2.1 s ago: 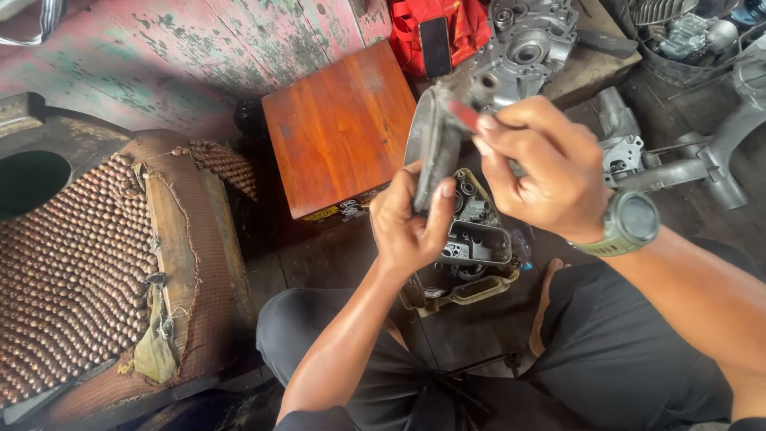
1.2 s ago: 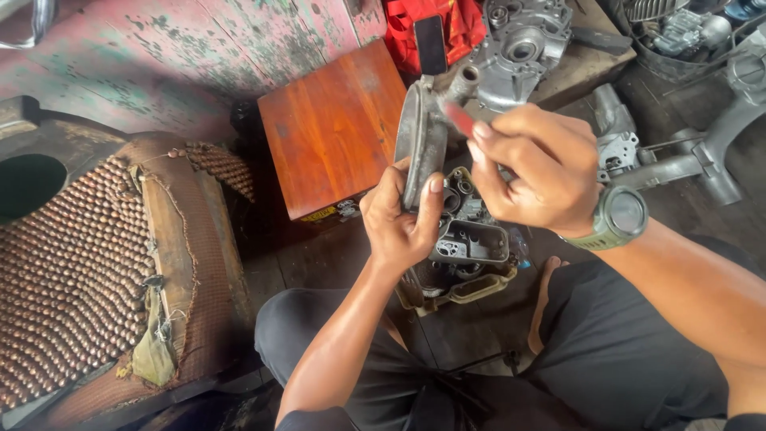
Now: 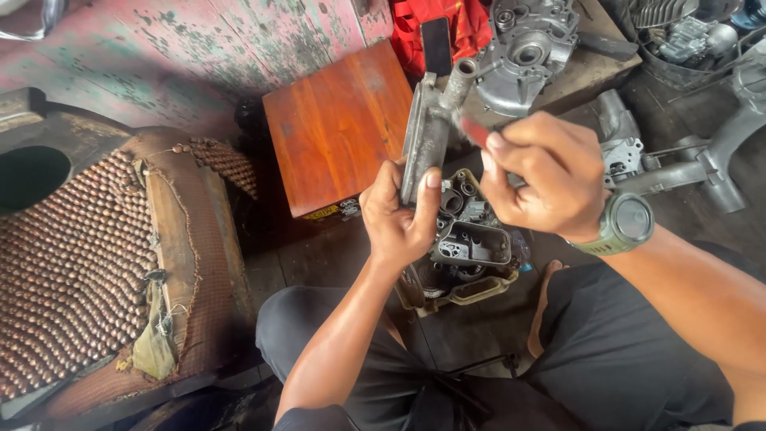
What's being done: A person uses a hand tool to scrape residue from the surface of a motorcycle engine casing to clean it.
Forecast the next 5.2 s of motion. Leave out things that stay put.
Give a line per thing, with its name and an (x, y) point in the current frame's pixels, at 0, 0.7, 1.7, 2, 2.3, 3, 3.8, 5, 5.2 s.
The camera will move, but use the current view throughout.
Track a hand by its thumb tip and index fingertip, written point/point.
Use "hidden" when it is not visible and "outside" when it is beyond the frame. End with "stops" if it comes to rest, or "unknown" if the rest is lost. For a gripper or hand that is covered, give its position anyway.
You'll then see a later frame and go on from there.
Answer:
gray metal engine cover: (429, 132) (433, 134) (432, 143) (433, 138) (434, 139) (429, 136) (418, 132) (446, 143) (440, 138)
red-handled small brush: (475, 132) (467, 132) (454, 118) (460, 115) (461, 119) (460, 122) (466, 136) (469, 116) (471, 120)
left hand: (433, 175)/(405, 203) (442, 181)/(412, 200) (448, 182)/(423, 209) (456, 177)/(432, 202) (455, 181)/(431, 201) (450, 179)/(427, 202) (428, 171)/(406, 204) (460, 186)/(429, 197) (452, 178)/(424, 190)
right hand: (495, 146)/(505, 161) (483, 144)/(494, 163) (467, 129)/(471, 141) (475, 130)/(475, 142) (476, 133)/(477, 144) (477, 131)/(481, 145) (476, 148)/(477, 163) (483, 134)/(482, 142) (482, 133)/(487, 146)

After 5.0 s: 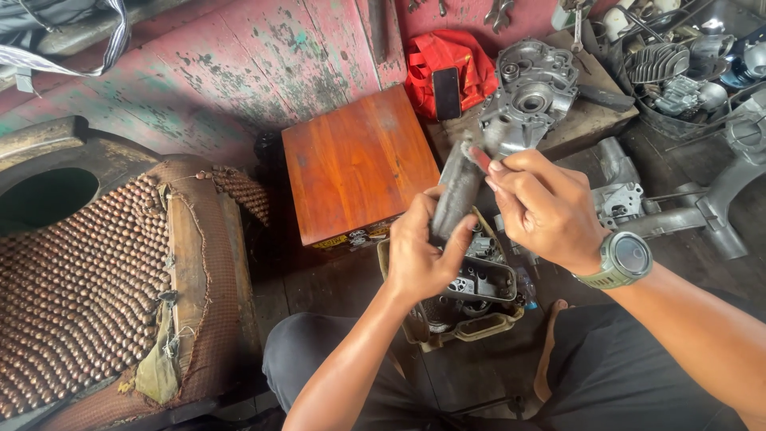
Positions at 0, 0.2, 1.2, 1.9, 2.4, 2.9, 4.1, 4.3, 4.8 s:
gray metal engine cover: (460, 182) (454, 177) (457, 178) (447, 174) (449, 177) (449, 178) (458, 165) (474, 169) (484, 183)
red-handled small brush: (481, 159) (483, 162) (482, 162) (470, 170) (464, 176) (463, 189) (480, 152) (486, 135) (487, 155)
left hand: (472, 222)/(442, 231) (465, 214)/(438, 224) (471, 223)/(436, 237) (462, 221)/(425, 239) (463, 223)/(427, 241) (464, 223)/(428, 241) (468, 211)/(439, 228) (479, 196)/(449, 224) (477, 183)/(465, 154)
right hand: (494, 175)/(493, 182) (493, 175)/(498, 186) (497, 177)/(481, 158) (497, 182)/(471, 170) (493, 189)/(469, 180) (492, 202)/(470, 197) (501, 169)/(486, 155) (510, 150)/(493, 138) (509, 164)/(491, 156)

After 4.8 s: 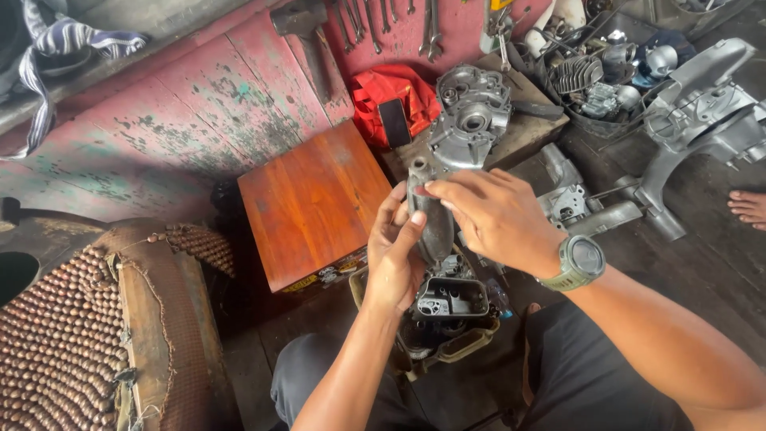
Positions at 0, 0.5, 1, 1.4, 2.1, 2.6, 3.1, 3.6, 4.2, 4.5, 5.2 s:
gray metal engine cover: (429, 213) (432, 209) (433, 193) (431, 199) (426, 196) (428, 198) (429, 203) (432, 205) (428, 204) (431, 204) (433, 209)
red-handled small brush: (423, 190) (431, 192) (444, 198) (445, 193) (441, 207) (447, 202) (446, 208) (449, 217) (447, 217) (447, 216) (454, 203)
left hand: (421, 216)/(408, 187) (411, 208)/(418, 183) (432, 210)/(423, 178) (415, 217)/(413, 197) (418, 213)/(415, 199) (422, 211)/(416, 198) (418, 207)/(415, 207) (433, 216)/(429, 219) (422, 204)/(433, 202) stops
right hand: (444, 196)/(426, 190) (446, 197)/(445, 198) (455, 199)/(459, 203) (456, 192)/(458, 191) (446, 209)/(444, 203) (448, 207)/(455, 197) (445, 216)/(449, 200) (449, 221)/(454, 207) (448, 220)/(452, 208) (449, 218)/(453, 206) (451, 208)/(464, 200)

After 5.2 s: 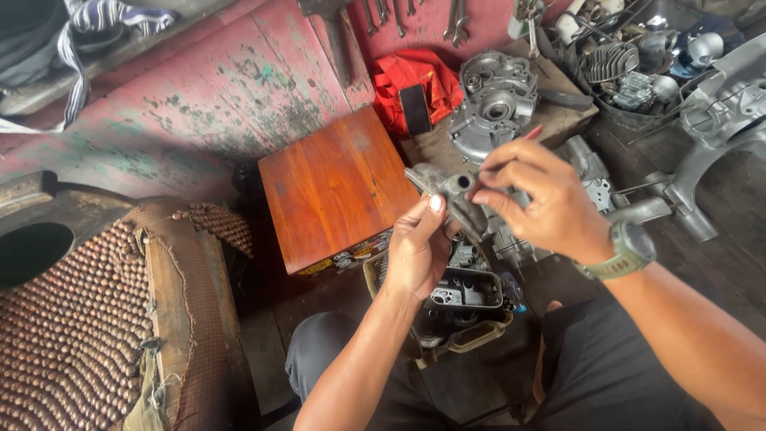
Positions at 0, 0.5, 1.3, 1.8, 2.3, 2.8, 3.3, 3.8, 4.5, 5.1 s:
gray metal engine cover: (452, 196) (455, 194) (448, 188) (449, 189) (448, 191) (449, 192) (444, 188) (446, 177) (445, 181) (451, 187)
red-handled small brush: (475, 189) (483, 180) (480, 181) (475, 186) (473, 189) (474, 188) (480, 177) (457, 208) (459, 202) (464, 202)
left hand: (440, 203)/(451, 193) (444, 202)/(452, 191) (443, 198)/(452, 186) (440, 197)/(452, 187) (436, 202)/(448, 193) (435, 199)/(450, 188) (421, 191)/(446, 183) (408, 190)/(431, 181) (404, 189)/(438, 188) (456, 237)/(456, 207)
right hand: (471, 194)/(485, 187) (479, 184)/(493, 181) (479, 179)/(486, 179) (478, 183)/(487, 180) (478, 186)/(488, 187) (478, 178)/(489, 187) (490, 172)/(495, 167) (464, 201)/(475, 196) (466, 201)/(478, 200) (475, 200)/(483, 199)

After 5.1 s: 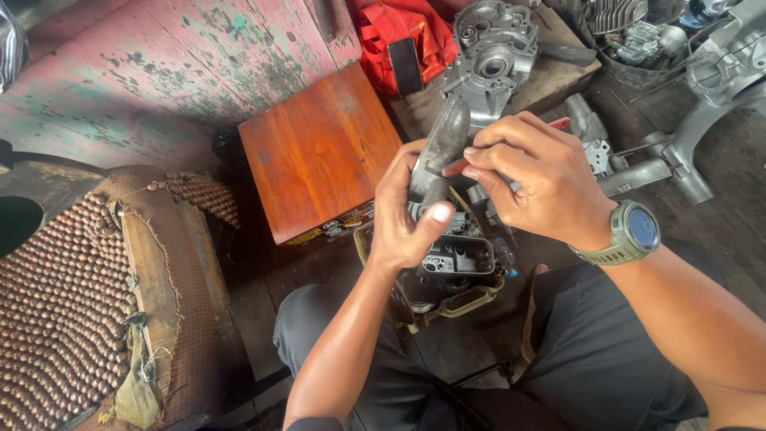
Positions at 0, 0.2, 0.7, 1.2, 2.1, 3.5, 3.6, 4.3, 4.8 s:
gray metal engine cover: (440, 151) (440, 150) (444, 156) (443, 158) (440, 161) (431, 158) (429, 159) (426, 155) (424, 151)
red-handled small brush: (455, 168) (458, 169) (455, 177) (456, 180) (452, 183) (456, 164) (459, 170) (453, 168) (461, 178)
left hand: (445, 207)/(446, 173) (465, 210)/(453, 172) (484, 224)/(457, 181) (482, 220)/(451, 181) (482, 221)/(446, 190) (468, 218)/(448, 164) (469, 220)/(444, 173) (477, 226)/(430, 182) (481, 229)/(426, 192)
right hand: (468, 165)/(476, 164) (467, 170)/(477, 166) (465, 177)/(473, 174) (472, 179)/(471, 174) (467, 176)/(470, 178) (471, 169)/(476, 160) (475, 173)/(475, 165) (469, 171)/(471, 166) (480, 182)/(476, 169)

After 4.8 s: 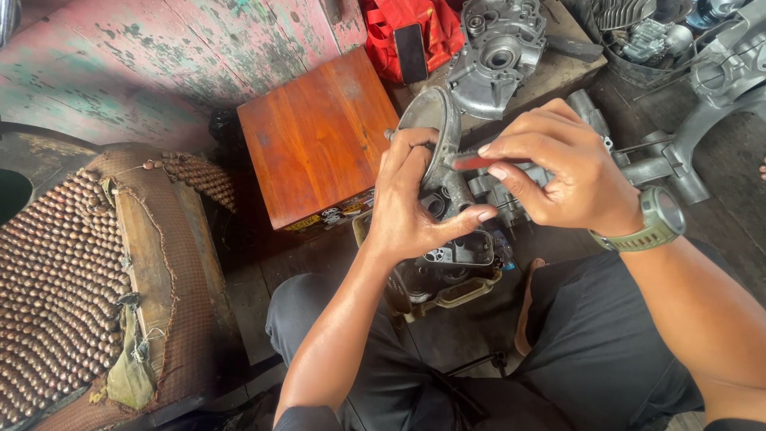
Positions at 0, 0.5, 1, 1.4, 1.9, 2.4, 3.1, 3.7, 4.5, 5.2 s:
gray metal engine cover: (436, 134) (426, 124) (426, 119) (427, 122) (427, 123) (425, 121) (421, 118) (420, 113) stops
red-handled small brush: (473, 163) (461, 177) (463, 177) (468, 167) (461, 181) (464, 176) (473, 160) (469, 163) (472, 158) (458, 178)
left hand: (491, 215)/(435, 176) (496, 214)/(440, 173) (497, 216)/(438, 172) (497, 217)/(441, 172) (497, 216)/(446, 179) (496, 216)/(445, 175) (494, 215)/(440, 167) (489, 207)/(444, 159) stops
right hand: (492, 167)/(489, 154) (479, 166)/(473, 168) (486, 151)/(474, 168) (491, 142)/(484, 157) (500, 148)/(473, 170) (505, 144)/(475, 164) (515, 127)/(484, 146) (493, 134)/(478, 150) (509, 127)/(483, 146) (505, 148)/(473, 166)

